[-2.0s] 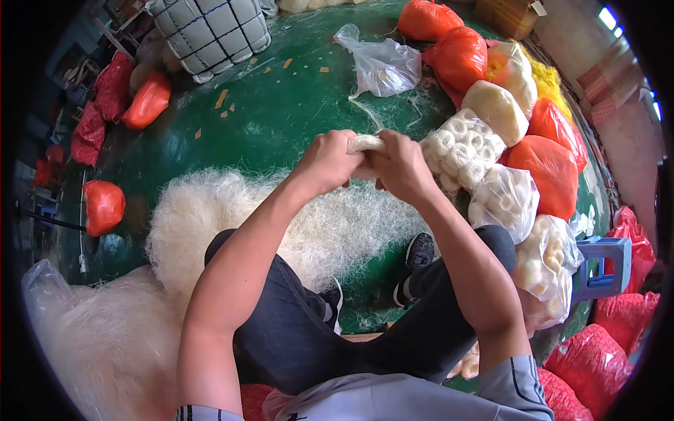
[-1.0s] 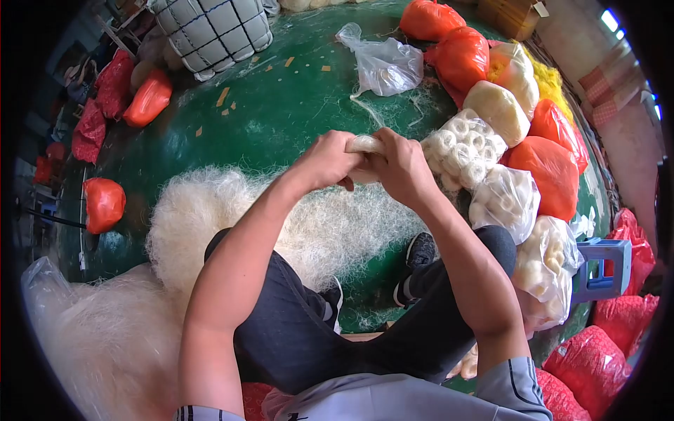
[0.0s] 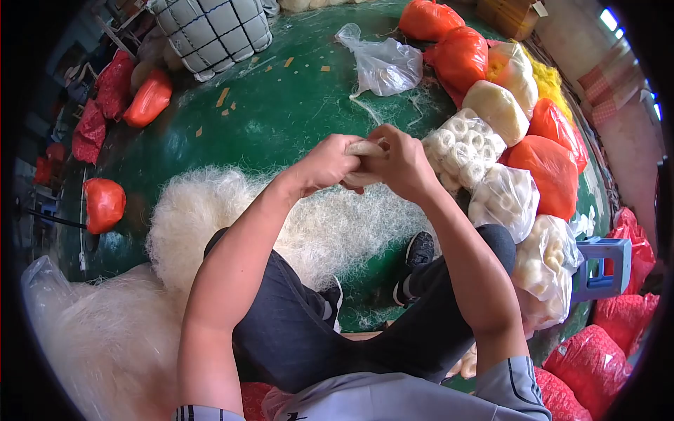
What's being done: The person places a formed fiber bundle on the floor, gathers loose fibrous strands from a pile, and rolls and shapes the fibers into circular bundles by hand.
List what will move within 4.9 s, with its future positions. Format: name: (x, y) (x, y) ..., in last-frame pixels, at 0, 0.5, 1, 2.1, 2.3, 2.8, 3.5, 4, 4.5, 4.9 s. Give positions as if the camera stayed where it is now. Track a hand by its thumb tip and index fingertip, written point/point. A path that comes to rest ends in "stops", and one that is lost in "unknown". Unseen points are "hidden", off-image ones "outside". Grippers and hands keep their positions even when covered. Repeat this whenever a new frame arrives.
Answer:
small cream fiber nest: (363, 162) (365, 155) hidden hidden hidden hidden (385, 158) (391, 173) (518, 241) (474, 300)
left hand: (366, 166)/(381, 153) (357, 115)/(382, 126) (352, 114)/(403, 128) (332, 114)/(389, 114) (334, 115)/(389, 113) (331, 121)/(381, 112) (392, 154)/(391, 141) (375, 168)/(391, 154) (511, 245)/(524, 211) (340, 167)/(337, 150)
right hand: (366, 161)/(372, 149) (376, 140)/(383, 100) (318, 198)/(326, 130) (313, 200)/(316, 127) (317, 172)/(334, 112) (326, 182)/(329, 122) (398, 159)/(403, 147) (397, 177)/(403, 160) (524, 239)/(527, 230) (471, 302)/(471, 301)

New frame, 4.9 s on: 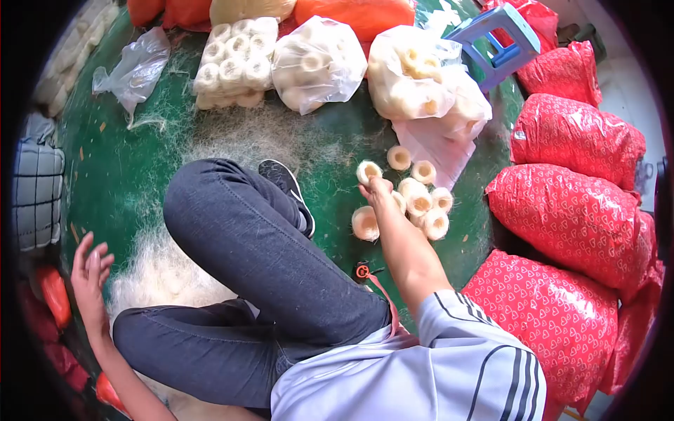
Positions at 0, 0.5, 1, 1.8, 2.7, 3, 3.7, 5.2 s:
bunch of cream fiber strands: hidden hidden hidden hidden (145, 272) (118, 273) (114, 275) (39, 228)
left hand: (92, 253)/(91, 235) (114, 291)/(114, 284) (199, 297)/(175, 281) (163, 288)/(152, 283) (148, 318)/(143, 318) (121, 313)/(98, 308) (121, 318)/(111, 311) (80, 240)/(80, 229)
right hand: (369, 176)/(369, 175) (343, 178)/(344, 179) (347, 181)/(353, 175) (202, 264)/(181, 244) (125, 214)/(129, 214) (102, 221)/(108, 225) (105, 183)/(97, 160) unknown

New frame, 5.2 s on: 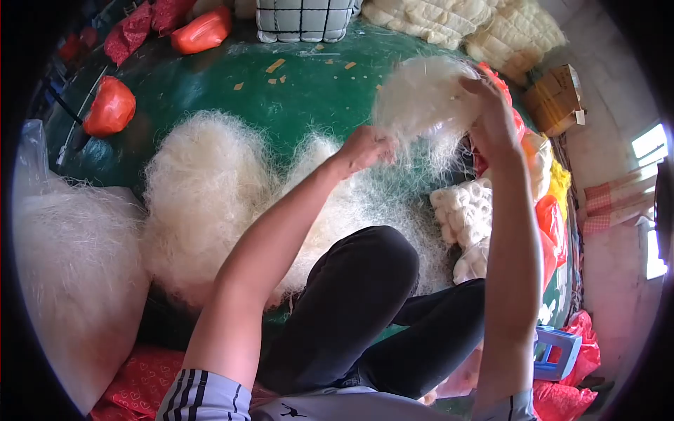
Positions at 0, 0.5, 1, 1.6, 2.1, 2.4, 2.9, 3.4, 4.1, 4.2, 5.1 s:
bunch of cream fiber strands: (423, 100) (422, 119) (540, 74) (459, 162) (460, 178) (451, 184) (443, 186) (442, 185) (442, 182) (441, 180) (444, 188)
left hand: (396, 150)/(395, 143) (370, 186)/(359, 139) (278, 225)/(278, 207) (470, 141)/(469, 132) (472, 153)/(458, 108) (459, 180)/(461, 166) (453, 183)/(463, 159) (443, 172)/(454, 146) (434, 168)/(444, 161) (437, 165)/(447, 160) (452, 167)/(451, 160)
right hand: (462, 81)/(451, 71) (403, 129)/(393, 129) (521, 98)/(518, 105) (490, 150)/(481, 142) (467, 171)/(466, 155) (456, 165)/(458, 152) (442, 186)/(446, 177) (450, 179)/(456, 168) (450, 170)/(460, 162) (443, 174)/(450, 168) (451, 173)/(457, 165)

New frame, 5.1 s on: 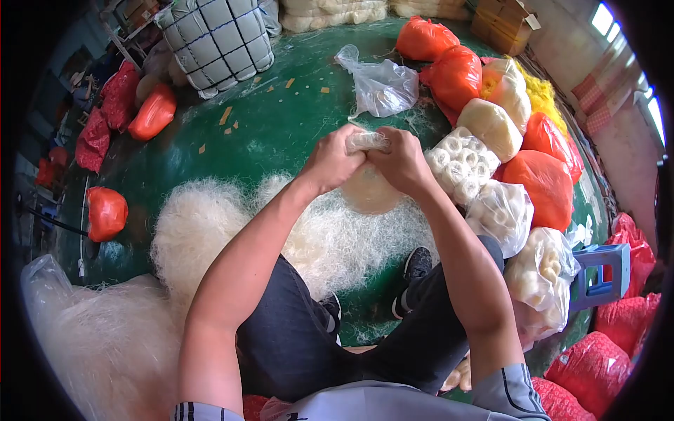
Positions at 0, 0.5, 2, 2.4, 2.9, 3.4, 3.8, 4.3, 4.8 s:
bunch of cream fiber strands: (370, 171) (370, 163) (366, 162) (373, 187) (372, 170) (371, 166) (366, 160) (369, 159) (367, 153)
left hand: (364, 147)/(365, 140) (359, 146)/(360, 142) (356, 151)/(362, 135) (362, 169)/(369, 153) (358, 161)/(361, 150) (359, 157)/(358, 148) (354, 150)/(355, 140) (361, 146)/(361, 135) (357, 140)/(359, 130)
right hand: (367, 152)/(375, 141) (371, 152)/(380, 140) (364, 149)/(369, 145) (365, 182)/(377, 171) (374, 166)/(380, 156) (379, 164)/(382, 155) (370, 153)/(375, 146) (372, 150)/(374, 138) (363, 142)/(365, 139)

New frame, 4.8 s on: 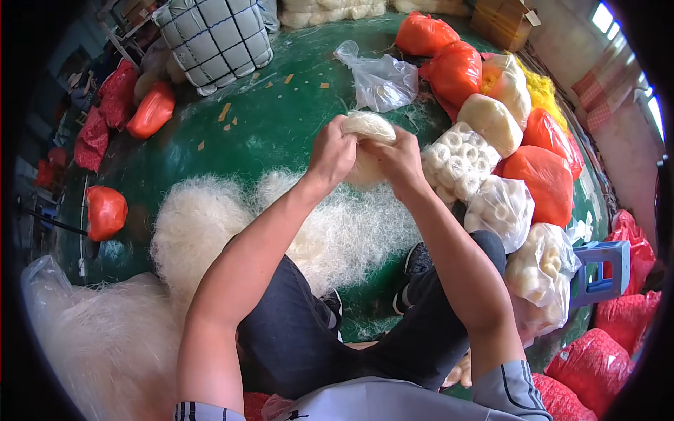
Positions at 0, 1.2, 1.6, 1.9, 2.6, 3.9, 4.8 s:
bunch of cream fiber strands: (368, 147) (369, 154) (368, 166) (366, 171) (374, 155) (370, 161) (374, 151)
left hand: (358, 134)/(360, 124) (365, 141)/(361, 126) (361, 160)/(363, 159) (359, 165)/(361, 161) (373, 145)/(366, 139) (360, 152)/(363, 147) (367, 151)/(364, 144)
right hand: (364, 137)/(365, 134) (369, 139)/(375, 133) (375, 155)/(378, 153) (378, 161)/(378, 153) (380, 148)/(385, 135) (376, 160)/(376, 143) (379, 146)/(382, 136)

